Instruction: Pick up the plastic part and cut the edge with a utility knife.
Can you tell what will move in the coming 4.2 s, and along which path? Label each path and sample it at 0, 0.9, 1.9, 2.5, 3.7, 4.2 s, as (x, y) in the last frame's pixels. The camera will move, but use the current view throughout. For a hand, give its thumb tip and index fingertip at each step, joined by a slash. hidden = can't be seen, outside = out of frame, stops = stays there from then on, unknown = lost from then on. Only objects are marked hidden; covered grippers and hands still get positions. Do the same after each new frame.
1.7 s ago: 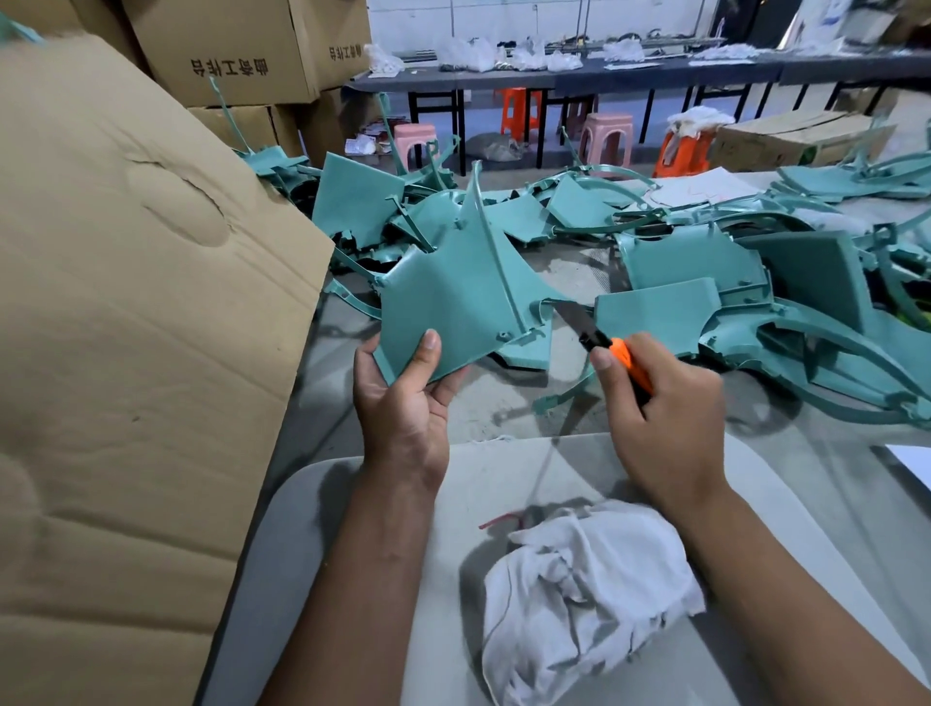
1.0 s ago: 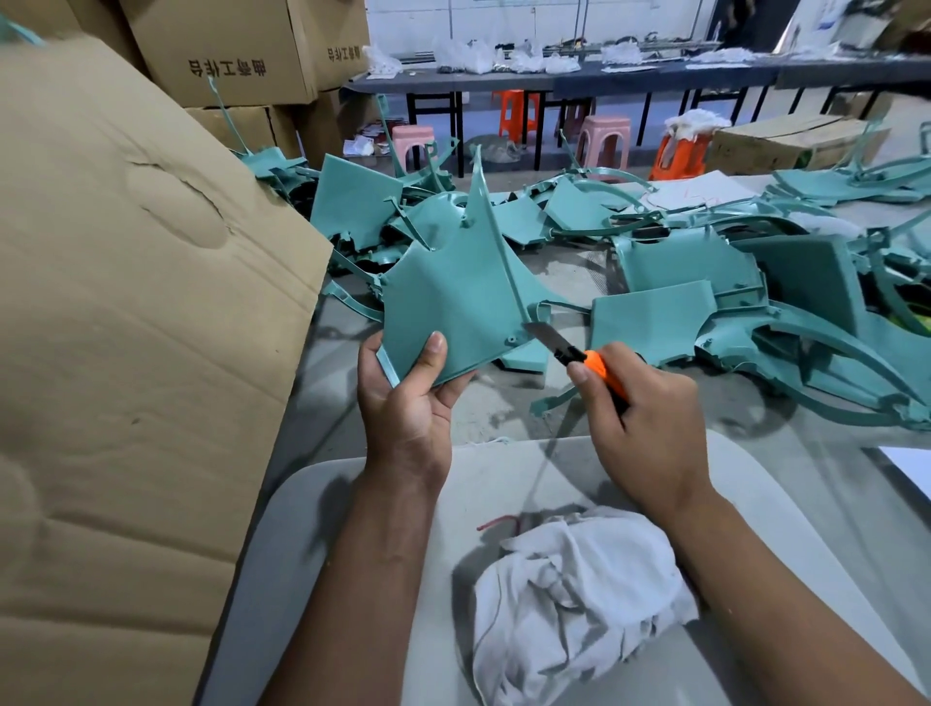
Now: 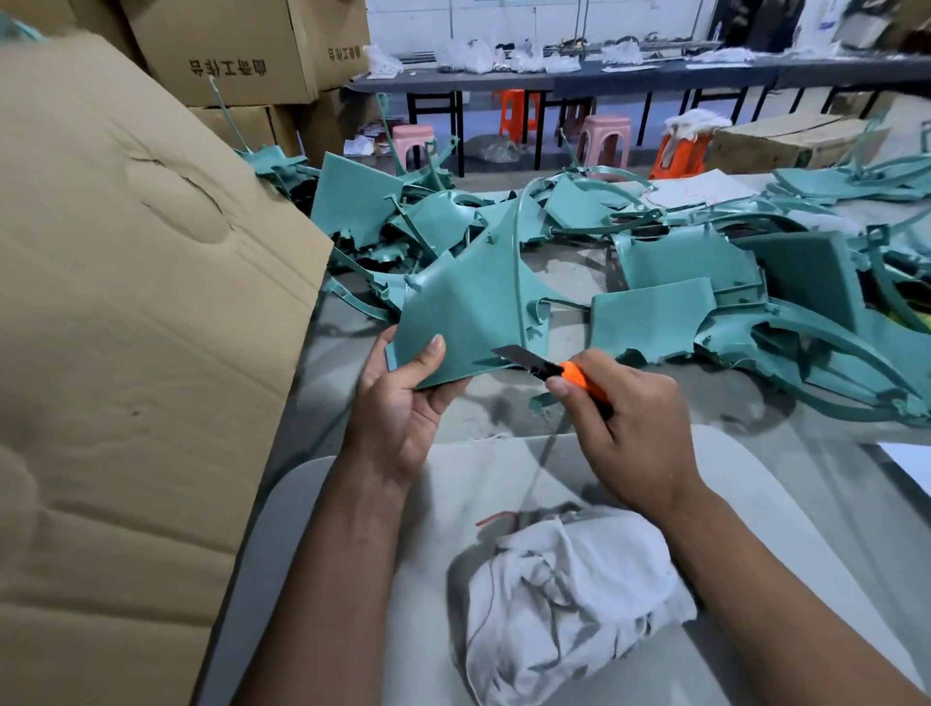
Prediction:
teal plastic part: (465, 313) (466, 342) (461, 354) (457, 345) (482, 393) (482, 400)
orange utility knife: (576, 380) (579, 379) (607, 364) (561, 397) (582, 378) (650, 367)
left hand: (444, 343)/(431, 315) (440, 361)/(434, 329) (420, 348)/(418, 331) (407, 333)/(407, 312) (419, 403)/(462, 392) (417, 401)/(458, 399)
right hand: (561, 369)/(579, 398) (560, 370)/(579, 394) (591, 360)/(599, 378) (541, 391)/(549, 403) (580, 380)/(573, 364) (655, 366)/(649, 349)

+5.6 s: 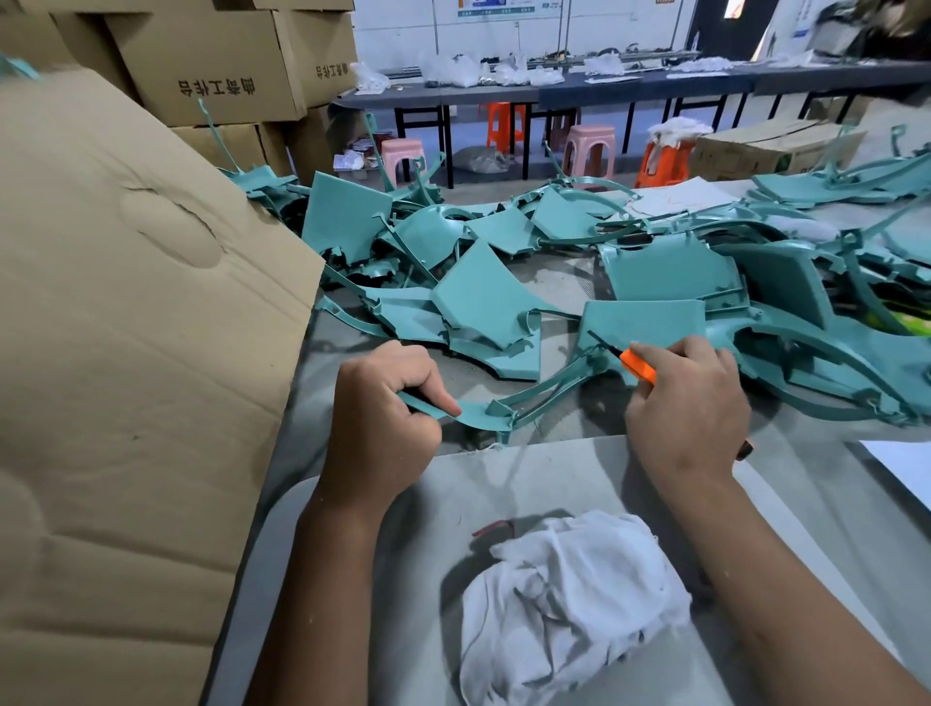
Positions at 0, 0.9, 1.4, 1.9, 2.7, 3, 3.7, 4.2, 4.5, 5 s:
teal plastic part: (473, 416) (457, 409) (456, 409) (449, 409) (487, 354) (529, 353) (464, 358) (498, 358) stops
orange utility knife: (642, 368) (567, 399) (541, 412) (547, 399) (604, 371) (634, 367) (604, 352) (579, 367) (594, 358) (585, 358)
left hand: (407, 416)/(445, 413) (394, 411)/(434, 410) (376, 420)/(432, 412) (367, 429)/(416, 416) (424, 402)/(452, 384) (487, 409)/(493, 340) (445, 388)/(438, 346) (492, 391)/(477, 350) stops
right hand: (658, 385)/(638, 349) (577, 415)/(553, 401) (552, 407)/(534, 405) (554, 398)/(534, 378) (544, 367)/(556, 357) (585, 369)/(584, 355) (586, 348)/(598, 382) (561, 368)/(578, 367) (575, 357)/(588, 360) (580, 361)/(582, 353)

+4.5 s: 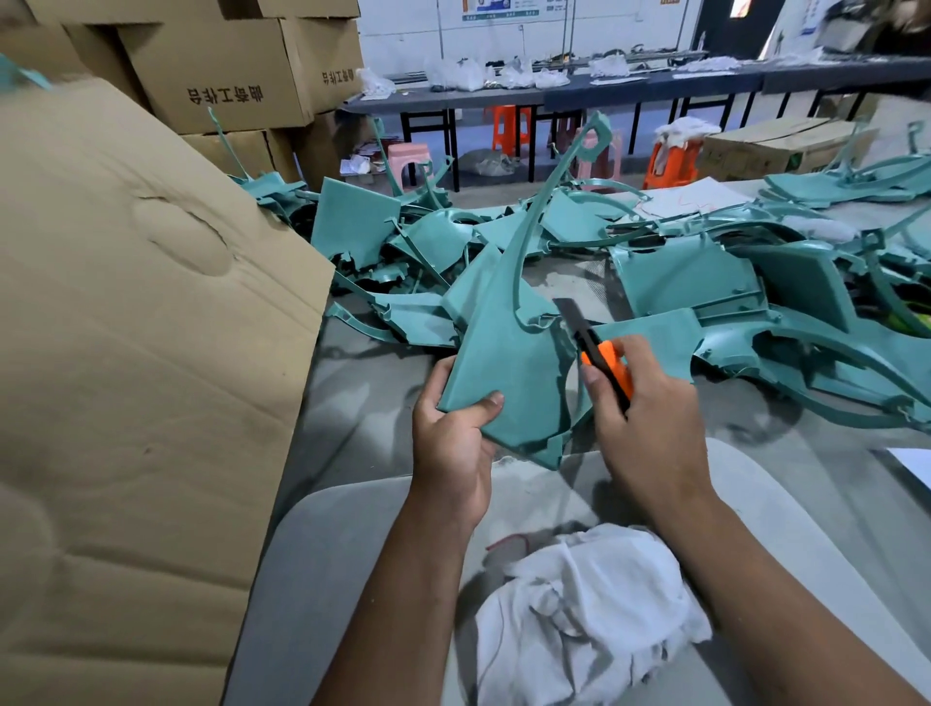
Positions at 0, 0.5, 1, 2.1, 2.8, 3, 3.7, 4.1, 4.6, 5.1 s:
teal plastic part: (509, 371) (510, 369) (510, 352) (496, 353) (494, 353) (474, 364) (462, 400) (448, 400) (437, 406) (441, 413)
orange utility knife: (610, 365) (600, 365) (611, 364) (605, 364) (591, 373) (579, 382) (583, 376) (576, 378) (562, 393) (556, 395)
left hand: (504, 400)/(491, 360) (507, 400)/(496, 360) (502, 389)/(494, 360) (480, 383)/(488, 357) (485, 386)/(474, 354) (468, 382)/(453, 353) (439, 375)/(407, 365) (432, 374)/(391, 374) (417, 380)/(384, 378) (425, 387)/(394, 386)
right hand: (590, 364)/(604, 367) (595, 368)/(596, 360) (608, 369)/(604, 351) (602, 368)/(593, 363) (586, 373)/(584, 373) (578, 380)/(566, 376) (584, 374)/(571, 360) (577, 379)/(562, 362) (566, 390)/(545, 383) (560, 391)/(540, 385)

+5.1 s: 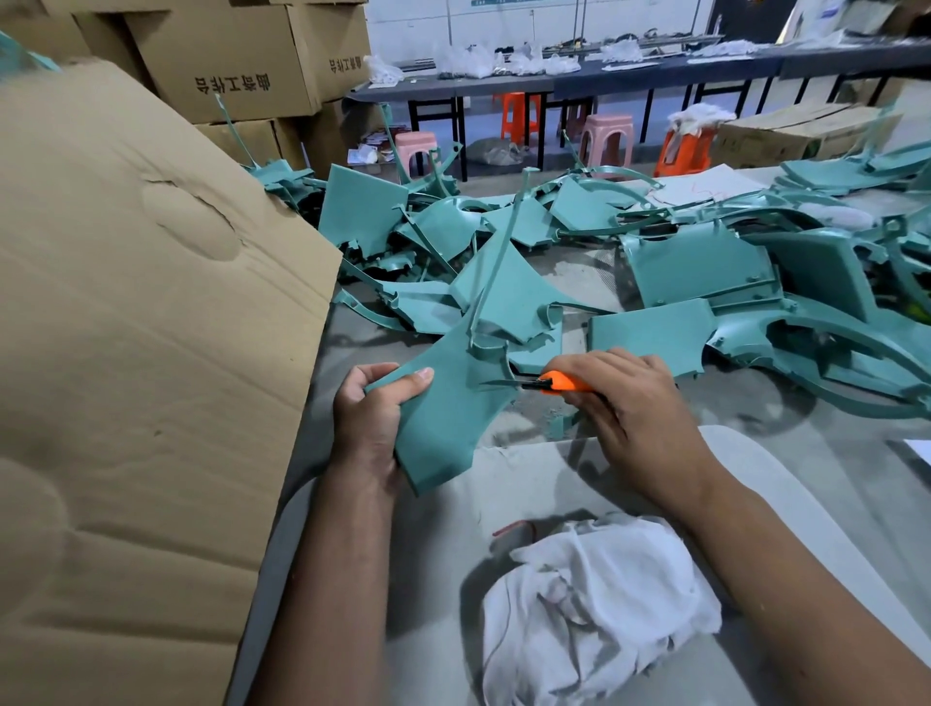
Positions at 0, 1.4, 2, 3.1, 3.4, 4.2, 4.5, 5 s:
teal plastic part: (448, 400) (475, 383) (469, 386) (459, 377) (448, 365) (470, 372) (466, 368) (543, 351)
orange utility knife: (564, 383) (582, 359) (568, 369) (542, 390) (543, 396) (542, 391) (557, 392) (657, 380)
left hand: (432, 374)/(401, 373) (457, 379)/(465, 374) (454, 375)/(467, 375) (461, 369)/(474, 363) (450, 367)/(463, 360) (460, 372)/(472, 370) (453, 369)/(463, 365) (455, 330)/(479, 317)
right hand: (569, 379)/(549, 373) (577, 360)/(567, 340) (561, 371)/(550, 348) (534, 395)/(519, 370) (541, 396)/(519, 378) (533, 395)/(518, 375) (548, 390)/(528, 376) (603, 372)/(595, 346)

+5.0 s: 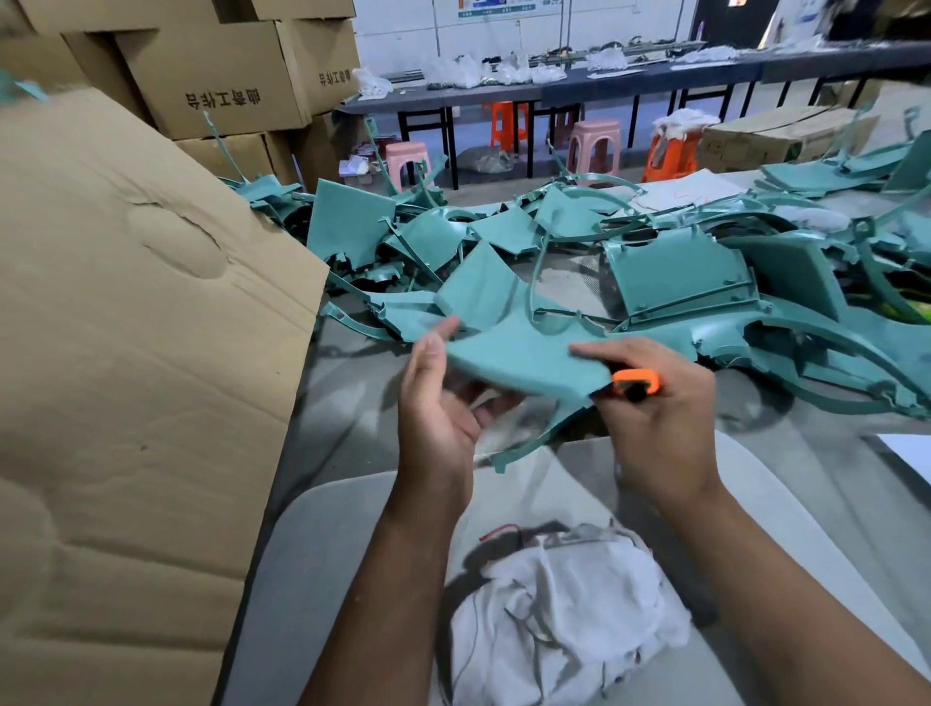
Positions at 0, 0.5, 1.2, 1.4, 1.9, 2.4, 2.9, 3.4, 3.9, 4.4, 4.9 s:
teal plastic part: (524, 358) (655, 259) (562, 297) (588, 323) (483, 329) (457, 310) (429, 322) (431, 325) (508, 352) (499, 373) (480, 341)
orange utility knife: (634, 383) (649, 386) (584, 430) (597, 436) (622, 398) (568, 382) (576, 370) (568, 377) (656, 350) (591, 390) (581, 392)
left hand: (437, 340)/(461, 326) (516, 372)/(510, 344) (543, 375)/(530, 351) (552, 384)/(541, 353) (454, 345)/(454, 360) (423, 319)/(431, 325) (393, 340)/(396, 342) (396, 346)/(401, 346) (479, 375)/(476, 368) (424, 356)/(440, 351) (459, 362)/(458, 335)
right hand: (583, 377)/(574, 352) (665, 312)/(658, 333) (589, 348)/(580, 384) (654, 326)/(608, 374) (652, 324)/(632, 347) (556, 379)/(568, 396) (570, 365)/(574, 385) (558, 372)/(565, 384) (640, 333)/(644, 358) (548, 382)/(574, 337) (546, 385)/(573, 387)

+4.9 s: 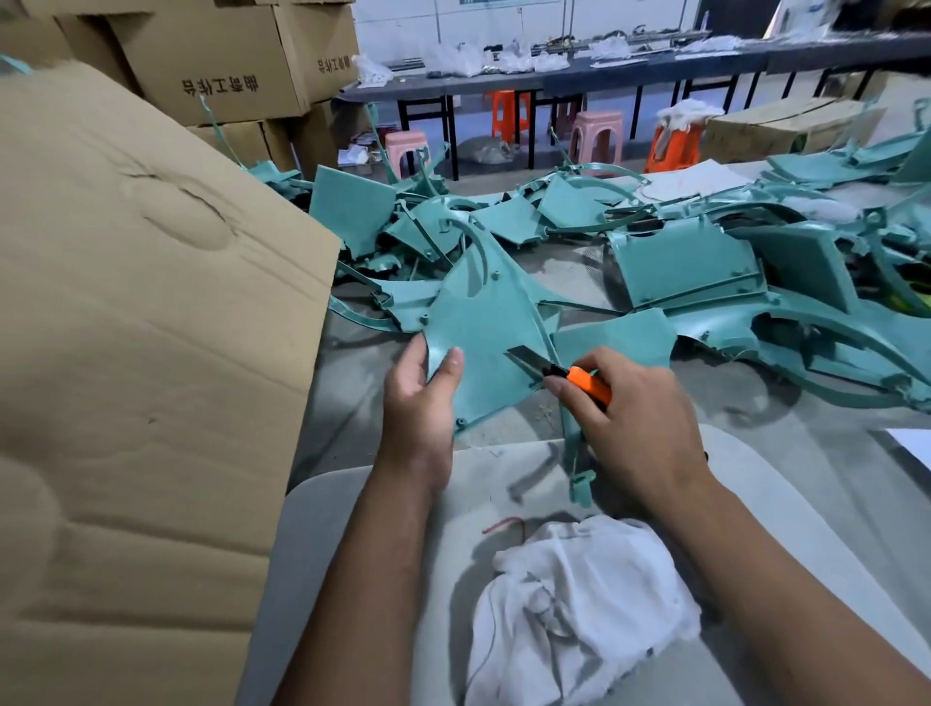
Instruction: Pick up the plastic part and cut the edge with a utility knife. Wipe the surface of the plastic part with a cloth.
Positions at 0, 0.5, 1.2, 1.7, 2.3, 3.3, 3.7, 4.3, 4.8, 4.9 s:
teal plastic part: (483, 332) (472, 319) (476, 327) (465, 324) (473, 324) (473, 422) (459, 381) (418, 351) stops
orange utility knife: (586, 384) (547, 403) (593, 367) (536, 413) (667, 346) (685, 337) (703, 339) (597, 418) (603, 436) (603, 436)
white cloth: (577, 609) (577, 609) (577, 609) (577, 609) (577, 609) (577, 609) (577, 609) (577, 609) (549, 623) (530, 571)
left hand: (461, 353)/(460, 325) (447, 346)/(444, 317) (448, 356)/(442, 322) (445, 355)/(436, 324) (437, 356)/(434, 324) (432, 384)/(451, 363) (411, 361)/(417, 341) (368, 344)/(350, 329) stops
right hand: (550, 376)/(577, 379) (521, 401)/(548, 419) (567, 361)/(594, 389) (513, 410)/(540, 424) (645, 329)/(668, 373) (662, 316)/(686, 365) (689, 320)/(714, 369) (526, 404)/(576, 435) (526, 628)/(465, 564) (497, 541)/(477, 506)

